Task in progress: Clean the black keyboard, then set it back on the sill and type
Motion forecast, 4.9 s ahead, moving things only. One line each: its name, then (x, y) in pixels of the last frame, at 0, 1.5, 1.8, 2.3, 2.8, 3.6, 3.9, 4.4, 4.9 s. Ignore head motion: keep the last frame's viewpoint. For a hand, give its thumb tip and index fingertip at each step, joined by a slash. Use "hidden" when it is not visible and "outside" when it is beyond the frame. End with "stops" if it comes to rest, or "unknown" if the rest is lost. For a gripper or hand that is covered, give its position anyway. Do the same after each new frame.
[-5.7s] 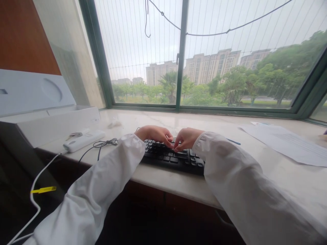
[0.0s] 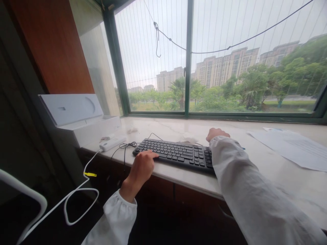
left hand: (151, 156)/(159, 155) (169, 158)/(178, 160) (174, 161)/(184, 159) (195, 170)/(199, 163) (199, 174)/(199, 163) (212, 183)/(201, 167) (210, 181)/(201, 168) (189, 171)/(186, 159) (185, 172)/(184, 157)

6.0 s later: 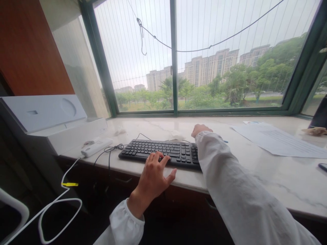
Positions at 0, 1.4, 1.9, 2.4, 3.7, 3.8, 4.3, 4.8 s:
white cleaning wipe: (177, 137) (177, 137) (179, 138) (188, 123) (203, 135) stops
left hand: (174, 169)/(171, 160) (154, 180)/(157, 173) (153, 151)/(154, 156) (153, 151)/(153, 161) (154, 153)/(156, 160) stops

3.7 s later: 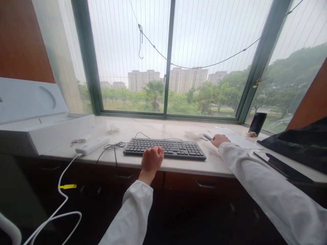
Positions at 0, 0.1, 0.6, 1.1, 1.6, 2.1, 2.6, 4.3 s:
left hand: (160, 148)/(160, 154) (160, 148)/(160, 154) (161, 148)/(160, 154) (161, 147)/(160, 153) (137, 140)/(132, 141) (150, 144)/(144, 138) (177, 161)/(182, 142) unknown
right hand: (211, 142)/(212, 141) (214, 144)/(216, 142) (205, 142)/(209, 140) (203, 147)/(206, 145) (199, 148)/(202, 148) (194, 146)/(198, 148) (198, 135)/(199, 139) (194, 134)/(194, 135)

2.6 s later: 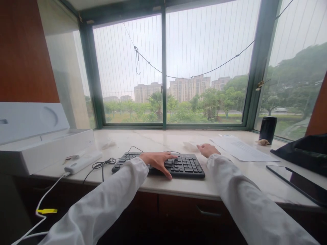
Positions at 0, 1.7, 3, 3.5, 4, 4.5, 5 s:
black keyboard: (159, 165) hidden (150, 147) (147, 148) (145, 143) (130, 145) (135, 143)
white cleaning wipe: (191, 146) (191, 146) (187, 142) (155, 133) (119, 137) (124, 137) (128, 137)
right hand: (197, 146)/(200, 151) (193, 145)/(193, 146) (190, 143)/(192, 144) (155, 132)/(154, 135) (117, 139)/(118, 137) (119, 136)/(122, 135) unknown

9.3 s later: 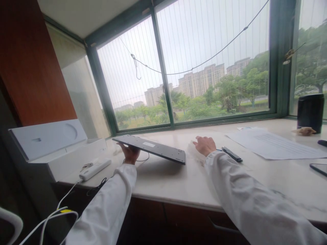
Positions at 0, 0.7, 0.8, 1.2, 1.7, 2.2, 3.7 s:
black keyboard: (151, 148) (145, 144) (145, 143) (148, 137) (151, 132) (155, 128) (170, 164)
right hand: (193, 140)/(195, 140) (167, 157)/(162, 148) (169, 154)/(164, 149) (172, 149)/(167, 143) (173, 147)/(169, 140) (176, 137)/(175, 136) (208, 140)/(210, 142)

